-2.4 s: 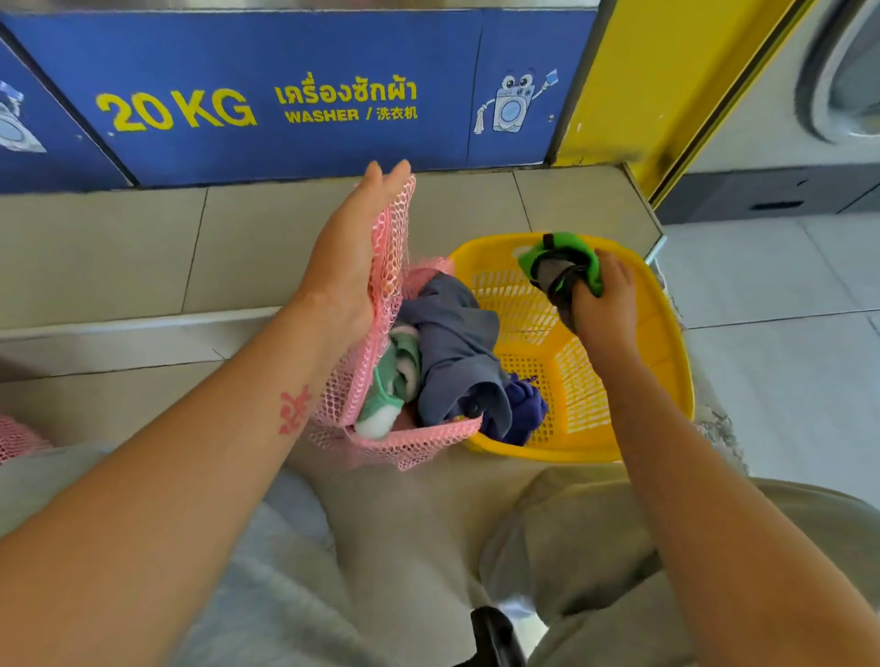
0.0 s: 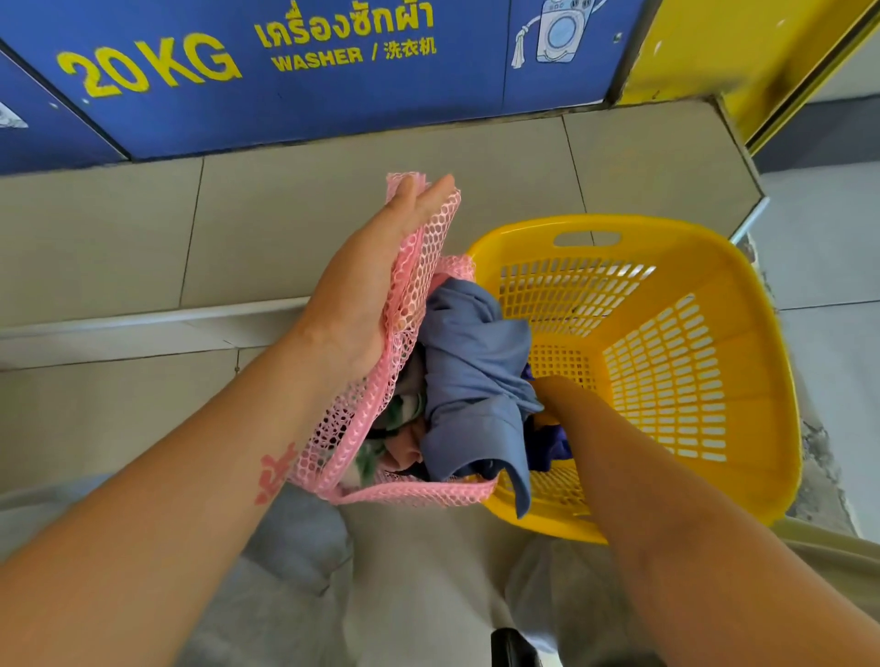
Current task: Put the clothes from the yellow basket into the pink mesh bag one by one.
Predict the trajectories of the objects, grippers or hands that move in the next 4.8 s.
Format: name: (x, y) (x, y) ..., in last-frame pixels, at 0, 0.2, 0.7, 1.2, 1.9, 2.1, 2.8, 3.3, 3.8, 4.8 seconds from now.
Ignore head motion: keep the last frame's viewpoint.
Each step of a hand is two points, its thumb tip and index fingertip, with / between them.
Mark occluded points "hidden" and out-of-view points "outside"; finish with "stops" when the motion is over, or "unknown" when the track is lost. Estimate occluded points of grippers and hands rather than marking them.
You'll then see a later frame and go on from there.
pink mesh laundry bag: (385, 371) (386, 376) (337, 427) (197, 506) (199, 449) (176, 488) (156, 500) (242, 457) (261, 442) (229, 434)
royal blue garment: (547, 437) (554, 416) (592, 287) (388, 398) (437, 329) (384, 388) (364, 351) (375, 386) stops
grey-blue garment: (474, 378) (474, 378) (474, 378) (474, 378) (474, 378) (474, 378) (474, 378) (462, 368) (460, 374) (419, 387)
left hand: (443, 176)/(463, 183) (427, 179)/(465, 175) (286, 145)/(338, 124) (23, 169)/outside (35, 189)/(149, 148) (44, 179)/(27, 179) (16, 186)/outside (73, 213)/(191, 176) (114, 200)/(217, 163) (77, 200)/(152, 171)
right hand: (528, 415)/(526, 389) (555, 400)/(550, 379) (651, 287)/(658, 245) (319, 444)/(305, 347) (325, 393)/(334, 335) (397, 299)/(432, 235) (303, 414)/(311, 364) (409, 373)/(488, 267) (427, 362)/(490, 341) (316, 398)/(331, 328)

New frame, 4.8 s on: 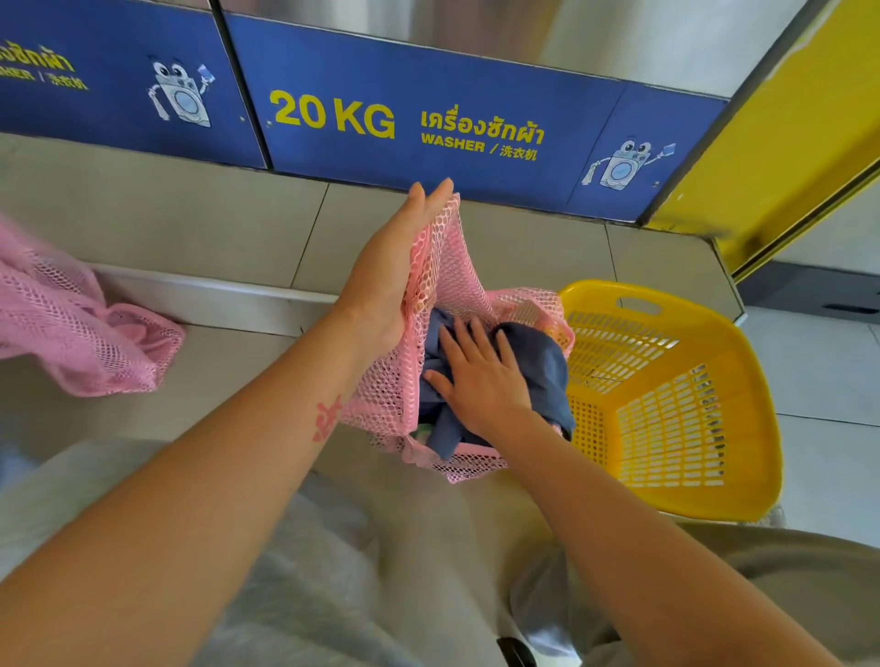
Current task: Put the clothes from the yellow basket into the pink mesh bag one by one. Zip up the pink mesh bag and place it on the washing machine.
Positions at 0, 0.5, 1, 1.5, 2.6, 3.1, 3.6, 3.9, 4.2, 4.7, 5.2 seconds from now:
pink mesh laundry bag: (433, 351) (447, 358) (445, 369) (437, 355) (456, 378) (445, 401) stops
grey-blue garment: (516, 374) (475, 384) (475, 384) (473, 354) (482, 388) (479, 368) (474, 378) stops
left hand: (432, 183)/(460, 180) (437, 191)/(465, 192) (440, 198)/(478, 198) (422, 185)/(429, 183) (456, 375)/(463, 385) (472, 279)/(456, 295) (476, 286)/(473, 291) (449, 279)/(449, 259) (463, 263)/(455, 309) (474, 272)/(476, 300) (465, 280)/(457, 298)
right hand: (429, 368)/(446, 321) (522, 352)/(585, 324) (512, 302)/(521, 297) (435, 387)/(442, 333) (551, 240)/(548, 246) (506, 290)/(507, 295) (484, 301)/(465, 278) (474, 293)/(475, 301) (475, 286)/(474, 291) (481, 287)/(476, 290) (490, 280)/(485, 287)

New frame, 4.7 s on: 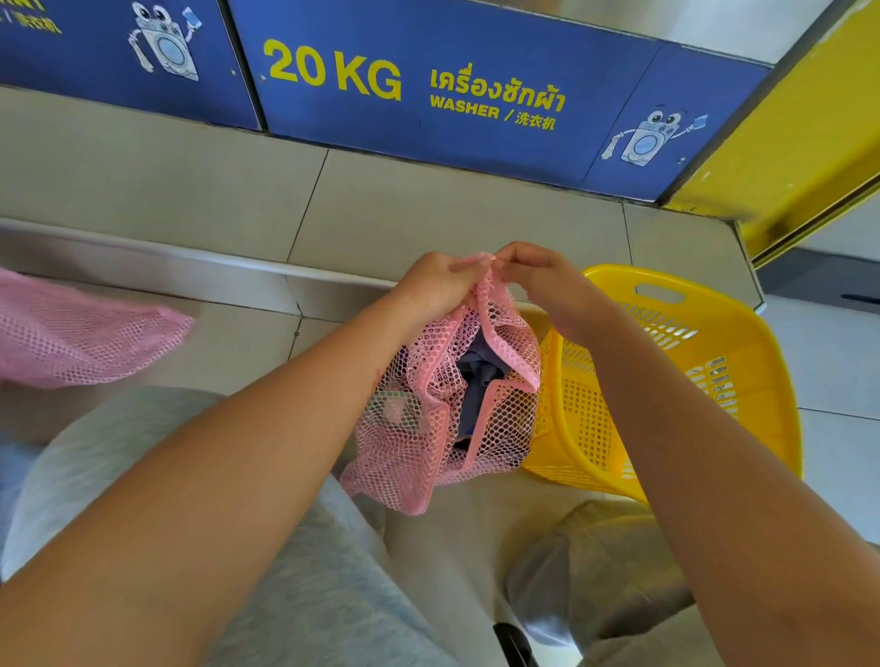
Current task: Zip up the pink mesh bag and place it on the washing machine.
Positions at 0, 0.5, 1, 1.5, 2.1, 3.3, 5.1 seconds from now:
pink mesh laundry bag: (445, 392) (447, 391) (450, 387) (457, 357) (455, 348) (418, 309) (490, 135)
royal blue garment: hidden hidden hidden hidden hidden (462, 320) (440, 282)
grey-blue garment: (477, 374) (480, 370) (478, 371) (471, 368) (465, 359) (389, 418) hidden
left hand: (487, 254)/(488, 285) (476, 261)/(466, 281) (462, 246)/(462, 263) (452, 226)/(454, 244) (420, 242)/(421, 263) (243, 153)/(264, 146) outside
right hand: (494, 270)/(489, 274) (503, 262)/(498, 271) (503, 240)/(504, 250) (543, 244)/(545, 200) (598, 252)/(590, 252) (530, 201)/(548, 225) outside

